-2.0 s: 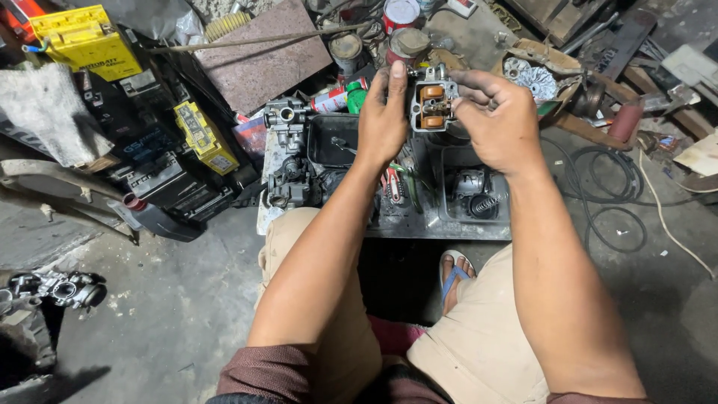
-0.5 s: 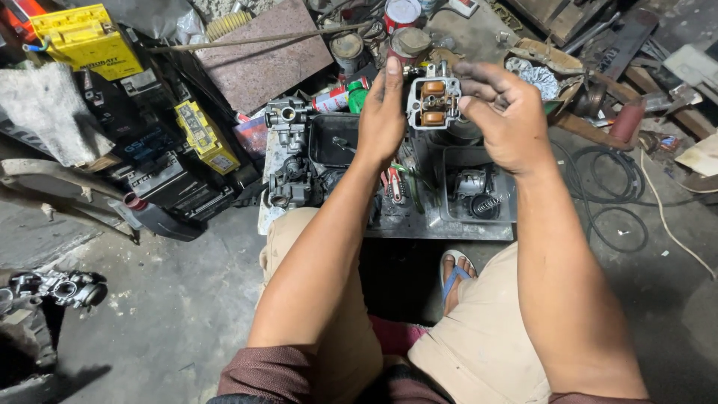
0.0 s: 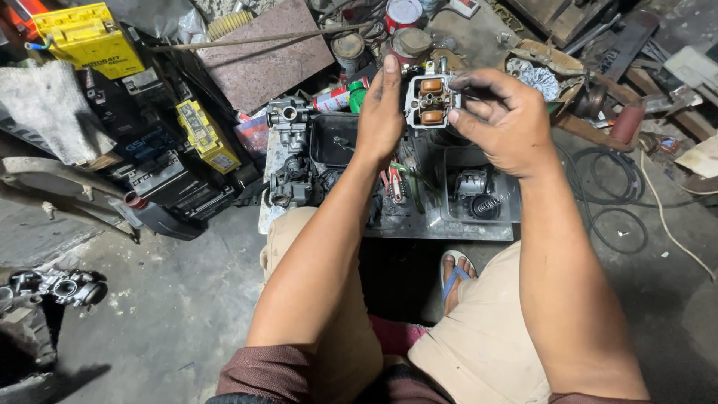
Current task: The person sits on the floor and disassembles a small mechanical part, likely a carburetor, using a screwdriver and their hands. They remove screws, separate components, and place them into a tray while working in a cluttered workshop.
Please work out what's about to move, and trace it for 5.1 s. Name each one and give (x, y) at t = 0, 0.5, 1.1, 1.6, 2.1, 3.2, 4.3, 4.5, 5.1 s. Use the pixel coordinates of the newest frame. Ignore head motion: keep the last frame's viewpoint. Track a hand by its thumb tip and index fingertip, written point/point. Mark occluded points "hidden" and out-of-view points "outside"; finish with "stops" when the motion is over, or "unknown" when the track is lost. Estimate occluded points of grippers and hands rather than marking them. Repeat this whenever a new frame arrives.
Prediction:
left hand: (388, 66)/(409, 63) (387, 66)/(407, 61) (384, 65)/(405, 62) (385, 65)/(405, 62) (387, 66)/(406, 65) (385, 65)/(399, 71) (394, 66)/(404, 57) (443, 105)/(414, 44) (445, 122)/(434, 68)
right hand: (456, 121)/(462, 82) (455, 115)/(458, 89) (453, 120)/(451, 84) (451, 116)/(455, 83) (455, 121)/(460, 81) (451, 115)/(456, 79) (448, 103)/(449, 81) (453, 96)/(453, 76) (453, 102)/(454, 77)

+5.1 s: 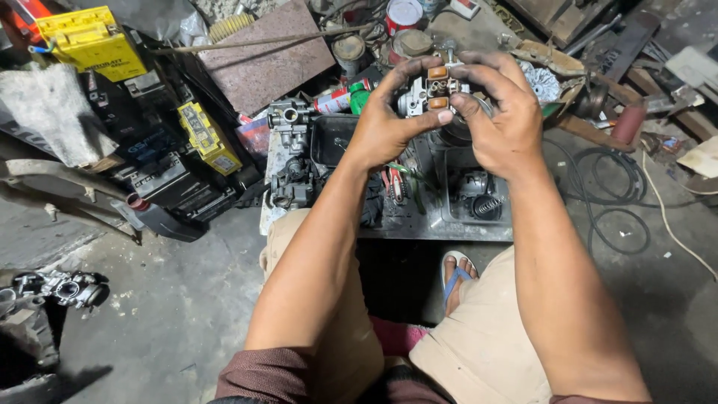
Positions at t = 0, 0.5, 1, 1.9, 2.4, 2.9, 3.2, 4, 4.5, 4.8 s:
silver carburetor with orange floats: (433, 89) (428, 86) (428, 82) (431, 83) (430, 84) (430, 87) (434, 89) (437, 93) (443, 96) (463, 104)
left hand: (446, 120)/(434, 66) (443, 114)/(430, 61) (444, 107)/(432, 62) (446, 108)/(433, 61) (445, 110)/(432, 61) (445, 113)/(433, 63) (449, 126)/(437, 62) (451, 128)/(436, 59) (458, 129)/(435, 58) (476, 140)/(451, 71)
right hand: (454, 100)/(455, 75) (456, 96)/(456, 68) (453, 92)/(456, 67) (457, 92)/(462, 67) (453, 92)/(458, 67) (454, 92)/(455, 71) (459, 91)/(459, 72) (471, 95)/(474, 67) (475, 98)/(478, 74) (496, 104)/(498, 80)

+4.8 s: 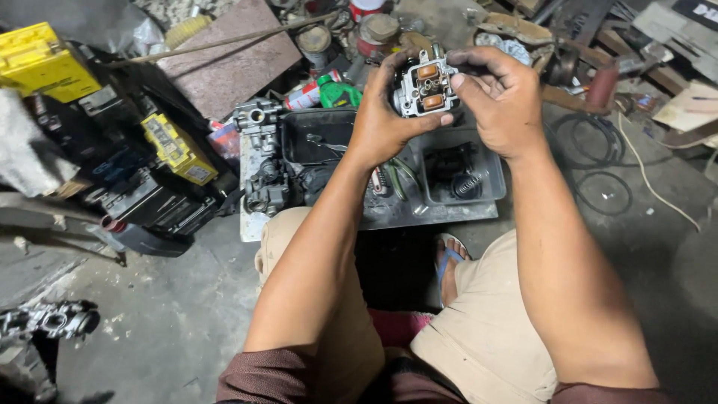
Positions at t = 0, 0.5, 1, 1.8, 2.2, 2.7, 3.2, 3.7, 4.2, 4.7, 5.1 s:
silver carburetor with orange floats: (426, 88) (476, 98) (473, 100) (468, 100) (467, 98) (466, 99) (465, 99) (453, 93) (412, 82) (396, 78) (397, 77)
left hand: (445, 123)/(411, 55) (493, 128)/(460, 72) (491, 129)/(460, 75) (484, 131)/(458, 74) (484, 128)/(456, 72) (483, 129)/(453, 72) (483, 128)/(454, 73) (472, 121)/(431, 70) (432, 109)/(392, 57) (421, 103)/(373, 56) (421, 102)/(373, 54)
right hand: (459, 84)/(458, 60) (511, 87)/(505, 72) (469, 134)/(467, 130) (468, 162)/(472, 165) (473, 170)/(476, 167) (466, 165)/(469, 166) (468, 167)/(469, 167) (470, 152)/(467, 151) (457, 89)/(454, 73) (431, 74)/(424, 58) (433, 75)/(426, 64)

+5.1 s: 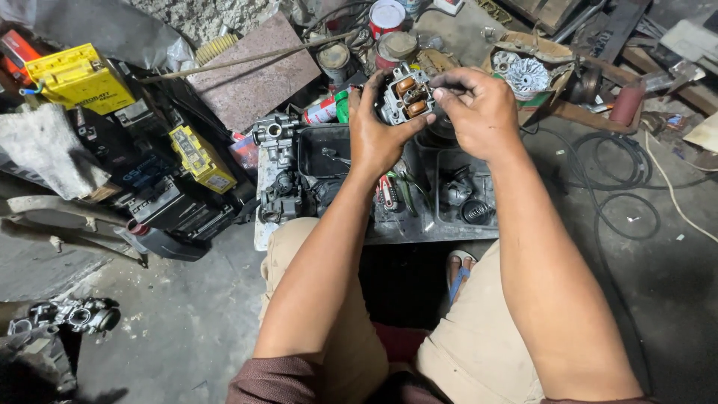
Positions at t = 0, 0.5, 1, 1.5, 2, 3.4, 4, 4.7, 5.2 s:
right hand: (442, 97)/(436, 85) (445, 97)/(437, 87) (443, 99)/(436, 90) (443, 98)/(436, 89) (438, 95)/(436, 85) (436, 95)/(451, 112) (440, 109)/(444, 102) (436, 103)/(448, 101) (439, 101)/(440, 94)

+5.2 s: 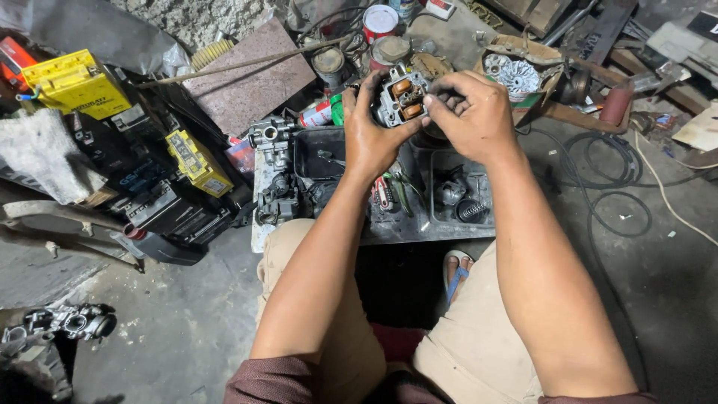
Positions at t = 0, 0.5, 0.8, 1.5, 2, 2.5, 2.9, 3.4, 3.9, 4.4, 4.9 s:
right hand: (432, 101)/(433, 94) (435, 101)/(432, 95) (434, 102)/(430, 89) (434, 100)/(431, 93) (431, 98)/(436, 98) (435, 101)/(435, 92) (433, 103)/(436, 97) (436, 103)/(434, 93) (433, 101)/(438, 100) (433, 101)/(437, 100) (433, 99)/(436, 67)

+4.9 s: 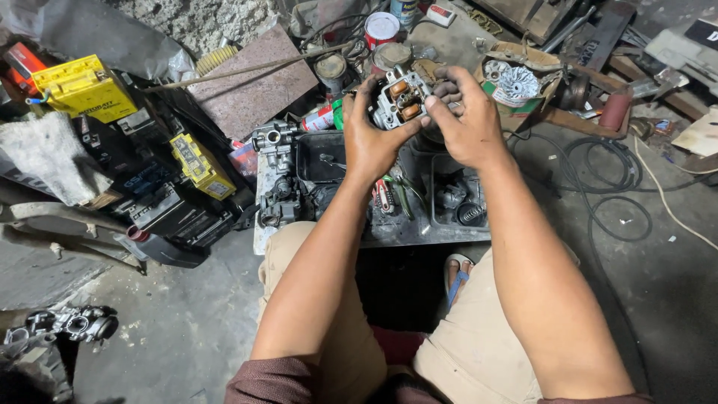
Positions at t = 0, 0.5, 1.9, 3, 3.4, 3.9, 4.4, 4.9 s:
silver carburetor with orange floats: (402, 100) (378, 106) (363, 127) (357, 115) (354, 109) (349, 110) (339, 109) (334, 105)
red-handled screwdriver: (381, 191) (381, 191) (381, 191) (381, 191) (381, 191) (381, 191) (391, 176) (400, 162)
left hand: (423, 124)/(375, 79) (401, 113)/(360, 96) (347, 87)/(351, 88) (332, 85)/(364, 98) (327, 80)/(365, 98) (321, 81)/(359, 99) (310, 82)/(344, 94) (307, 80)/(343, 91)
right hand: (433, 104)/(436, 73) (406, 148)/(402, 88) (378, 152)/(376, 95) (418, 131)/(416, 117) (391, 192)/(407, 187) (393, 194)/(406, 163) (390, 183)/(411, 184) (411, 159)/(431, 161)

